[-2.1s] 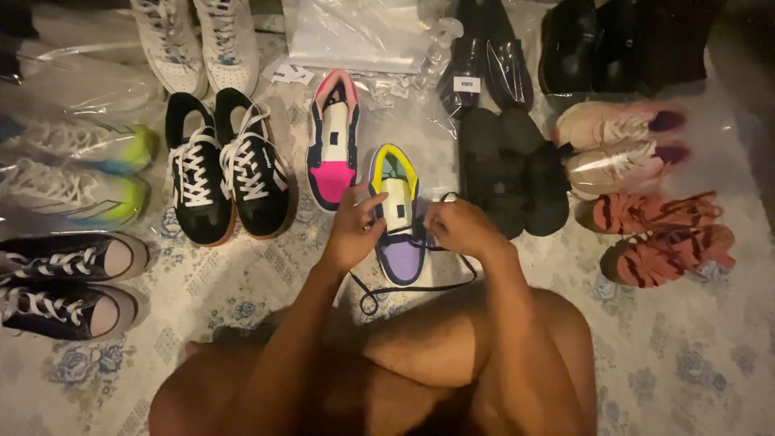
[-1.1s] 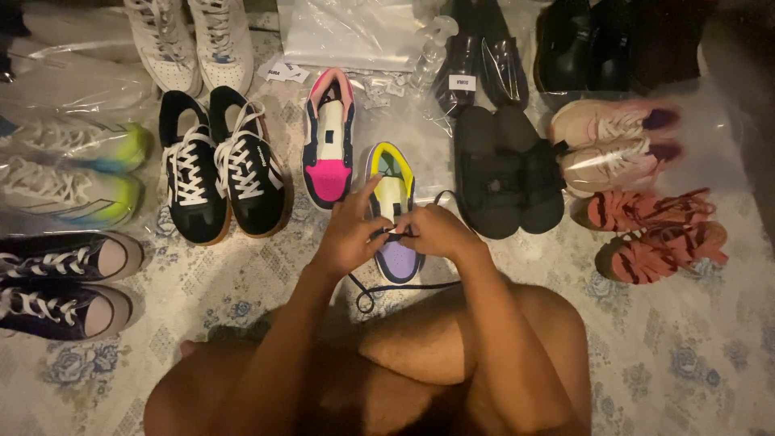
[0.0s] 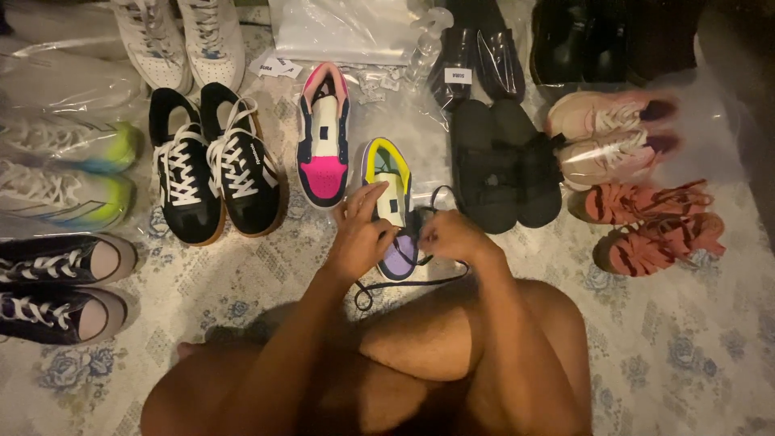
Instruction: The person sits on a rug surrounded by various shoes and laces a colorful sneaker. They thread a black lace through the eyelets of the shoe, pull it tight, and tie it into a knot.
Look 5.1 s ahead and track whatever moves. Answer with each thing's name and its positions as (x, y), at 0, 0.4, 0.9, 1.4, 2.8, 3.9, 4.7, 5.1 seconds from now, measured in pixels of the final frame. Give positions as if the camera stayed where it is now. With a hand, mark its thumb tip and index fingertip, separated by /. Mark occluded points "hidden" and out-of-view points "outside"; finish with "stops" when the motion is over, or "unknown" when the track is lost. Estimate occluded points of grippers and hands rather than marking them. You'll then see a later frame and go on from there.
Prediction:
left hand: (394, 229)/(389, 232) (389, 230)/(383, 229) (382, 228)/(382, 225) (362, 217)/(361, 213) (376, 233)/(378, 229) (377, 211)/(379, 186) stops
right hand: (418, 246)/(419, 245) (404, 231)/(397, 227) (399, 233)/(393, 235) (397, 236)/(390, 236) (389, 229)/(390, 231) (393, 235)/(387, 229) (390, 235)/(398, 235) (399, 237)/(404, 234)

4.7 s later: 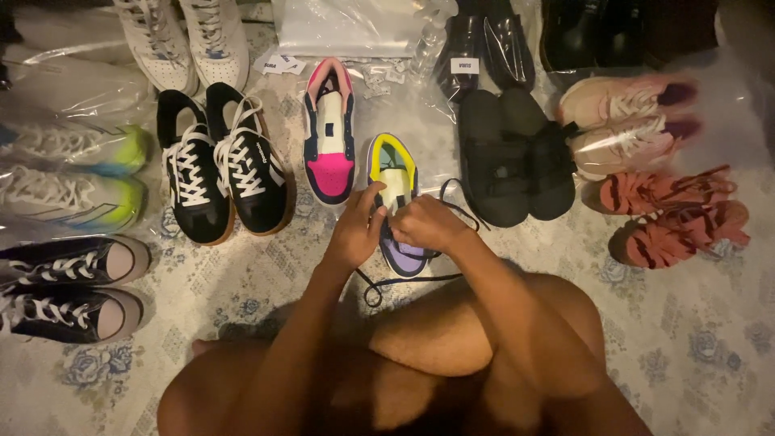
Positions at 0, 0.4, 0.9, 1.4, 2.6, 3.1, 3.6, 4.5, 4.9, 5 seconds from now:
black shoelace: (413, 254) (414, 254) (415, 254) (417, 254) (417, 254) (401, 264) (373, 240) (322, 252) stops
left hand: (382, 206)/(383, 182) (383, 206)/(384, 181) (388, 210)/(385, 179) (386, 211)/(383, 179) (393, 208)/(367, 168) (389, 222)/(385, 222) (368, 222)/(364, 234) (379, 226)/(377, 219) (391, 226)/(383, 222) (392, 225)/(385, 220)
right hand: (397, 231)/(406, 231) (406, 233)/(412, 230) (404, 218)/(414, 225) (413, 219)/(420, 222) (409, 213)/(422, 220) (356, 171)/(365, 198) (140, 241)/(162, 264) (397, 258)/(414, 247) (395, 239)/(400, 238) (397, 238)/(402, 241)

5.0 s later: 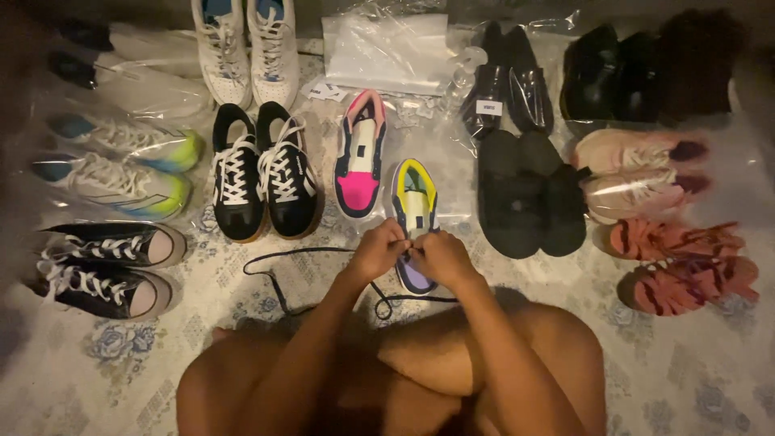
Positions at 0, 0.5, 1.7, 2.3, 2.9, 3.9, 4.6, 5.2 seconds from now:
black shoelace: (344, 257) (344, 257) (375, 248) (406, 245) (415, 245) (420, 242) stops
left hand: (410, 242)/(404, 236) (404, 243)/(404, 245) (357, 249)/(366, 250) (399, 254)/(426, 224) (411, 251)/(420, 242) (407, 246)/(418, 240) (412, 245)/(413, 240) (423, 228)/(422, 233)
right hand: (413, 253)/(418, 257) (415, 249)/(420, 253) (436, 220)/(443, 239) (442, 224)/(458, 248) (502, 200)/(526, 231) (510, 192)/(529, 224) (500, 197)/(523, 225) (441, 247)/(450, 231)

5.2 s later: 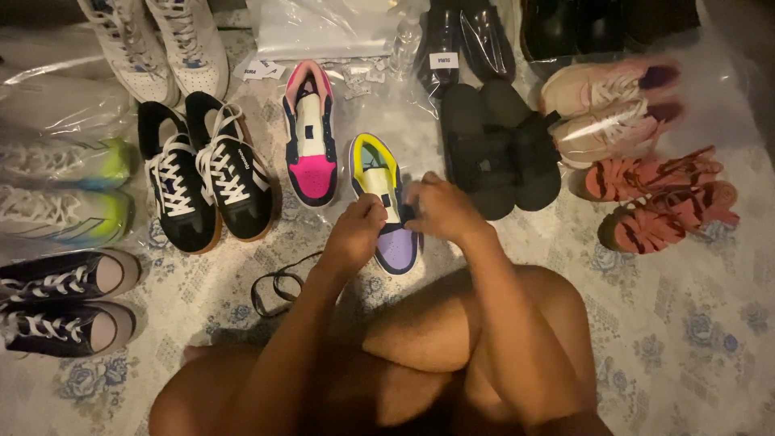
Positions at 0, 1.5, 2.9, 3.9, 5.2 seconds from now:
left hand: (383, 211)/(385, 215) (377, 229)/(380, 228) (382, 234)/(386, 223) (386, 224)/(384, 223) (386, 241)/(389, 234)
right hand: (406, 227)/(414, 208) (422, 201)/(425, 198) (422, 213)/(422, 209) (416, 212)/(416, 205) (409, 211)/(408, 210)

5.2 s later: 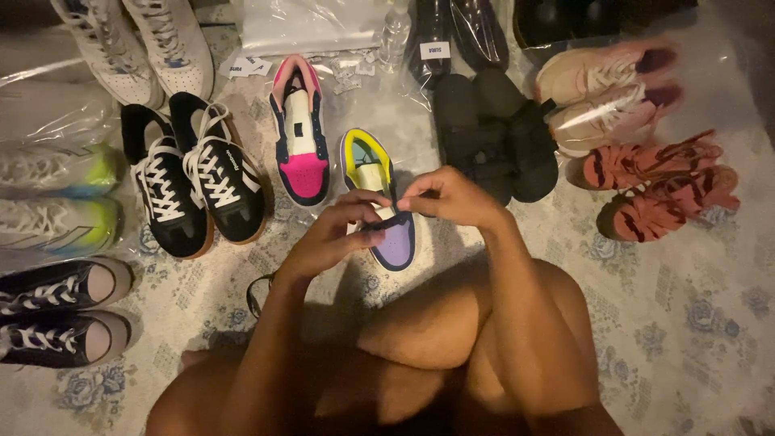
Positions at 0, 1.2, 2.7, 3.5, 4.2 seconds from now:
black shoelace: (379, 224) (328, 247) (333, 245) (319, 257) (277, 286)
left hand: (381, 241)/(383, 234) (297, 247)/(291, 247) (323, 255)/(324, 240) (331, 224)/(341, 238) (359, 244)/(371, 254)
right hand: (404, 208)/(403, 207) (399, 202)/(387, 193) (346, 237)/(349, 244) (361, 231)/(356, 222) (384, 226)/(371, 220)

